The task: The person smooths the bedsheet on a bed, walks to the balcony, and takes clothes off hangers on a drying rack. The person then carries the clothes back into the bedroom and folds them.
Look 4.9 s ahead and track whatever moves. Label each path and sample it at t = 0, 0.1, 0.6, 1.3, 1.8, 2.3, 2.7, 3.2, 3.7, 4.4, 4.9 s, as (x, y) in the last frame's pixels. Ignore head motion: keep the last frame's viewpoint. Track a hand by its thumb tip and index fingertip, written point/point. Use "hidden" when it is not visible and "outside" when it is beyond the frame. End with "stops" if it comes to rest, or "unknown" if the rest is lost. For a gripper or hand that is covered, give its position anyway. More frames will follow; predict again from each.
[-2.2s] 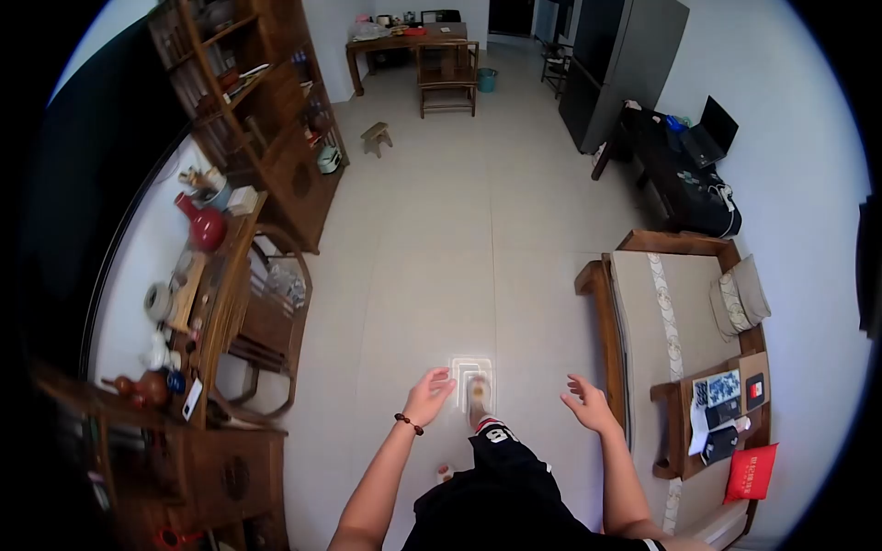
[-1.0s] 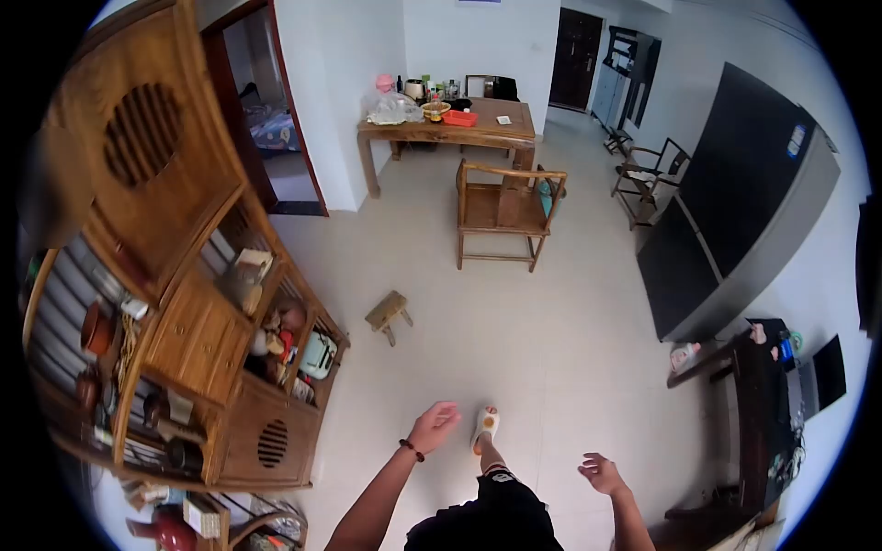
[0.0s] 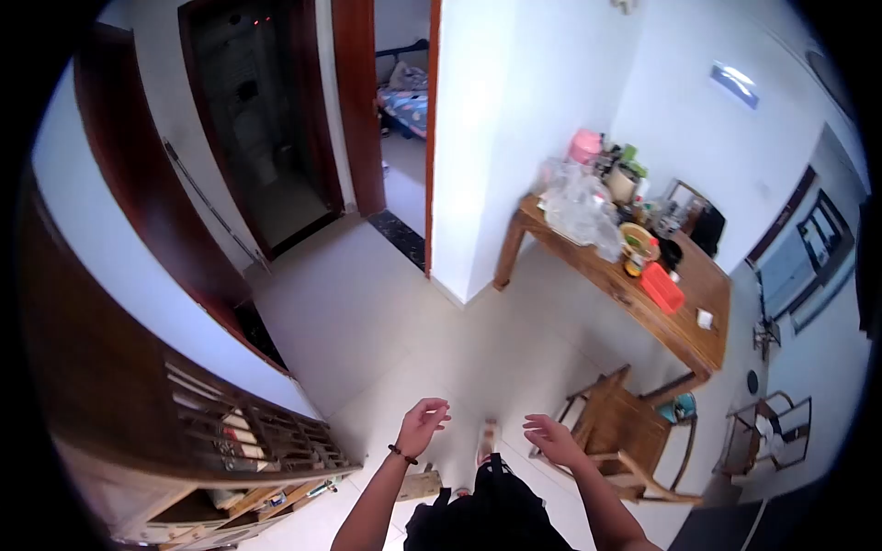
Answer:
red-brown wooden door: hidden hidden hidden (509, 107) (509, 107) (511, 103) (519, 92) (487, 78) (433, 71) (409, 44) (417, 60)
cream fluffy towel: hidden hidden hidden hidden hidden hidden hidden (508, 78) (464, 75) (441, 70) (444, 69)
left hand: (441, 411)/(441, 403) (434, 373)/(434, 369) (337, 257)/(340, 260) (405, 146)/(407, 149) (436, 121)/(438, 125) (491, 100)/(497, 101) (508, 85)/(519, 91) (490, 87)/(492, 91) (459, 88)/(464, 90) (449, 77)/(440, 80) (447, 78)/(448, 81)
right hand: (527, 435)/(528, 418) (516, 394)/(517, 381) (423, 220)/(421, 214) (405, 148)/(417, 146) (449, 115)/(460, 117) (483, 106)/(492, 110) (498, 98)/(506, 101) (484, 96)/(483, 96) (448, 88)/(443, 86) (438, 90)/(437, 92) (445, 95)/(446, 98)

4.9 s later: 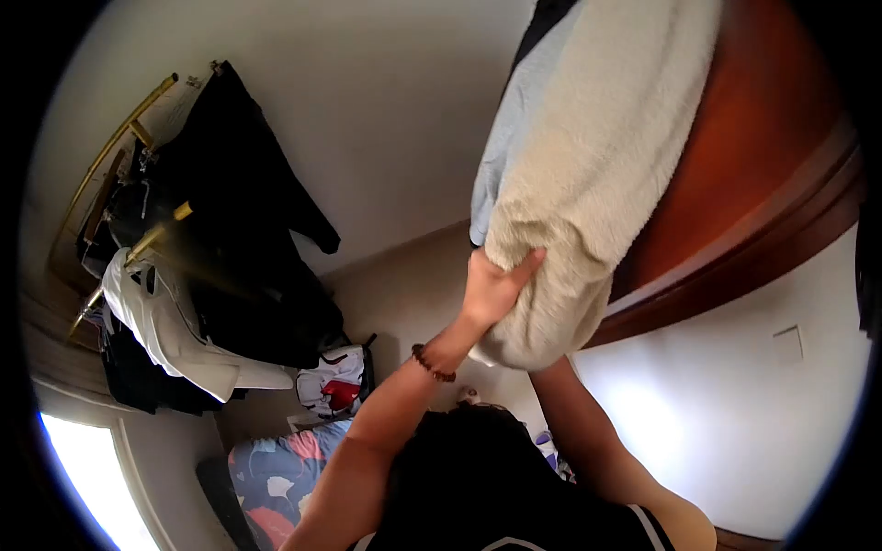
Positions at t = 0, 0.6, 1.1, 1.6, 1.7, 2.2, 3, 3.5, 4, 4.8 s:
red-brown wooden door: (730, 165) (646, 222) (646, 222) hidden hidden hidden hidden hidden hidden hidden
cream fluffy towel: (599, 172) (541, 167) (541, 167) hidden hidden hidden hidden hidden hidden hidden
left hand: (544, 257)/(540, 242) (439, 328)/(431, 320) (305, 394)/(305, 394) (296, 462)/(302, 465) (296, 466)/(304, 470) (267, 494)/(275, 498) (277, 510)/(287, 515) (297, 514)/(307, 524) (251, 508)/(252, 510) (216, 460)/(215, 461)
right hand: (519, 288)/(523, 269) (419, 377)/(415, 366) (303, 396)/(299, 392) (259, 438)/(253, 435) (254, 448)/(247, 445) (212, 455)/(205, 450) (231, 470)/(233, 468) (208, 439)/(207, 437) (221, 441)/(222, 438) (221, 453)/(214, 449)

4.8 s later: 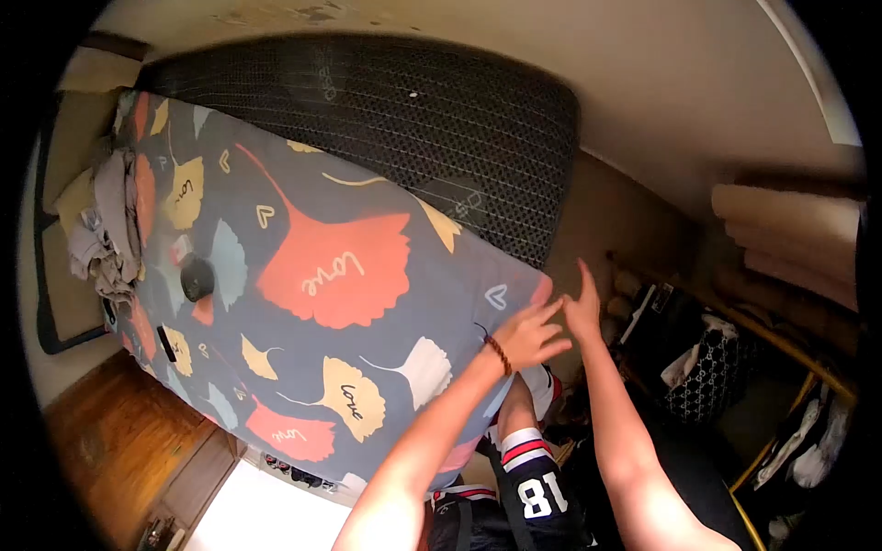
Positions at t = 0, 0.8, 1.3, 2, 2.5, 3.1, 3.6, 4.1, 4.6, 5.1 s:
gray leaf-patterned bedsheet: (303, 296) (321, 273) (362, 261) (298, 265) (271, 263) stops
round dark ashtray: (197, 278) (197, 278) (197, 278) (197, 278) (197, 278) (205, 253) (207, 218) hidden hidden hidden
left hand: (564, 346)/(566, 325) (400, 117)/(395, 137) (445, 65)/(441, 81) (452, 124)/(419, 114) (247, 281)/(234, 286) (203, 256)/(172, 251) (190, 238)/(156, 206) unknown
right hand: (568, 288)/(589, 260) (567, 190)/(579, 183) (613, 111)/(620, 105) (576, 134)/(587, 96) (330, 256)/(319, 189) (348, 247)/(325, 177) (291, 206)/(277, 154) unknown

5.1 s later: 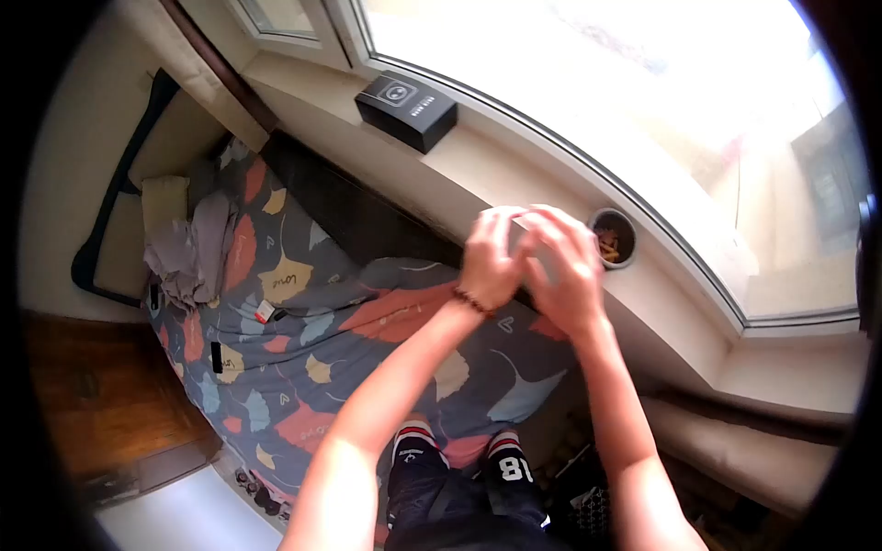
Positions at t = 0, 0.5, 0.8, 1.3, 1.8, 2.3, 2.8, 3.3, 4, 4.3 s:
gray leaf-patterned bedsheet: (331, 351) (317, 327) (322, 326) (320, 295) (308, 295) (308, 295) (316, 297) (293, 290) (279, 277) (279, 277)
left hand: (539, 233)/(521, 212) (356, 250)/(350, 258) (355, 258)/(348, 270) (328, 201)/(329, 208) (339, 258)/(326, 243) (344, 261)/(331, 245) (348, 255)/(344, 251) (356, 251)/(352, 241) (265, 242)/(248, 238) (277, 247)/(254, 239)
right hand: (530, 262)/(540, 220) (387, 190)/(381, 185) (386, 181)/(376, 172) (384, 179)/(376, 170) (386, 179)/(376, 172) (346, 233)/(340, 218) (397, 245)/(408, 235) (368, 259)/(368, 229) (357, 279)/(376, 237) (357, 280)/(377, 240)

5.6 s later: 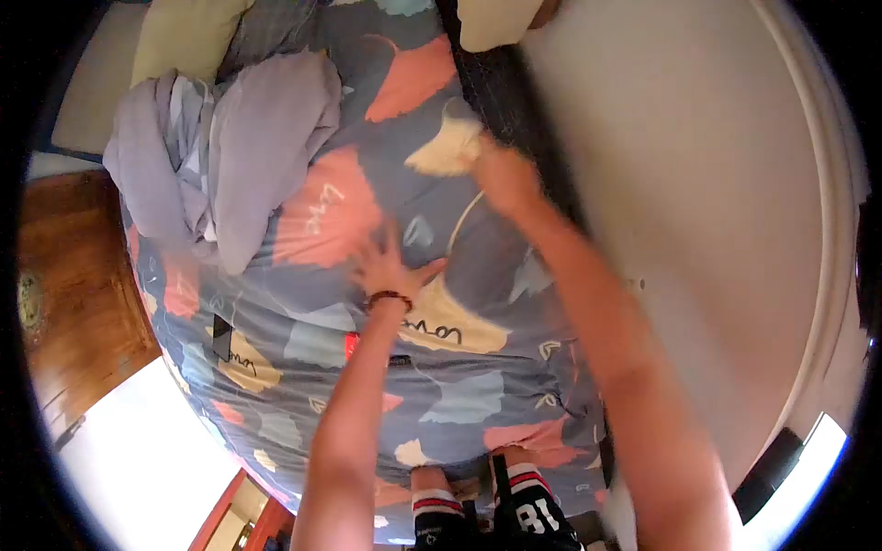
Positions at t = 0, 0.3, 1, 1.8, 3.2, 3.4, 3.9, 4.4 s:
gray leaf-patterned bedsheet: (400, 303) (390, 284) (390, 204) (387, 125) (339, 71) (362, 358) stops
left hand: (441, 269)/(388, 218) (479, 237)/(433, 180) (368, 103)/(343, 79) (370, 123)/(345, 90) (308, 102)/(293, 90) (309, 92)/(295, 83) (336, 107)/(315, 84) (367, 173)/(355, 137)
right hand: (469, 160)/(487, 151) (486, 151)/(503, 125) (488, 143)/(503, 121) outside outside (406, 124)/(420, 85) (409, 136)/(418, 99) (458, 230)/(480, 181)

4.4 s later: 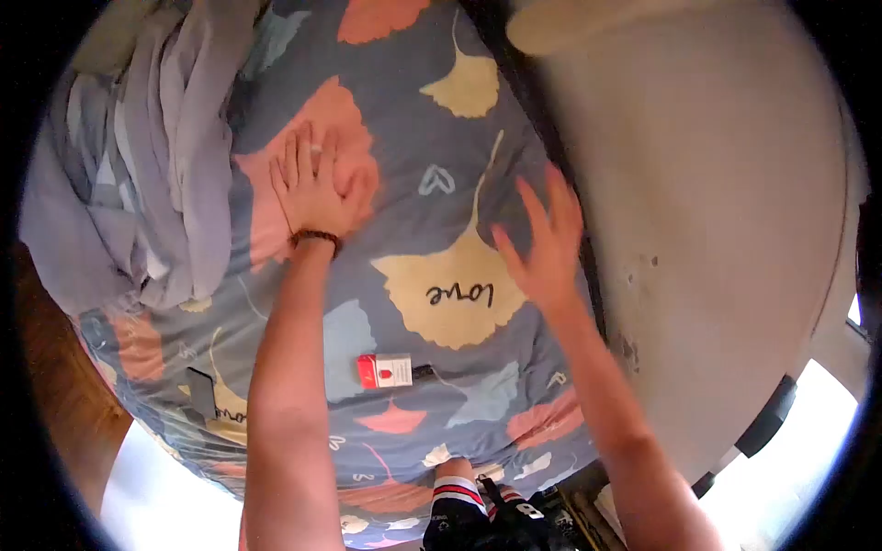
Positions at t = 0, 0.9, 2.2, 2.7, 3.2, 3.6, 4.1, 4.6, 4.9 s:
left hand: (354, 168)/(335, 123) (385, 466)/(328, 458) (384, 469)/(331, 461) (362, 535)/(336, 523) outside outside outside outside outside
right hand: (497, 234)/(526, 178) (482, 364)/(524, 292) (450, 479)/(494, 449) (451, 484)/(489, 462) outside outside outside outside outside

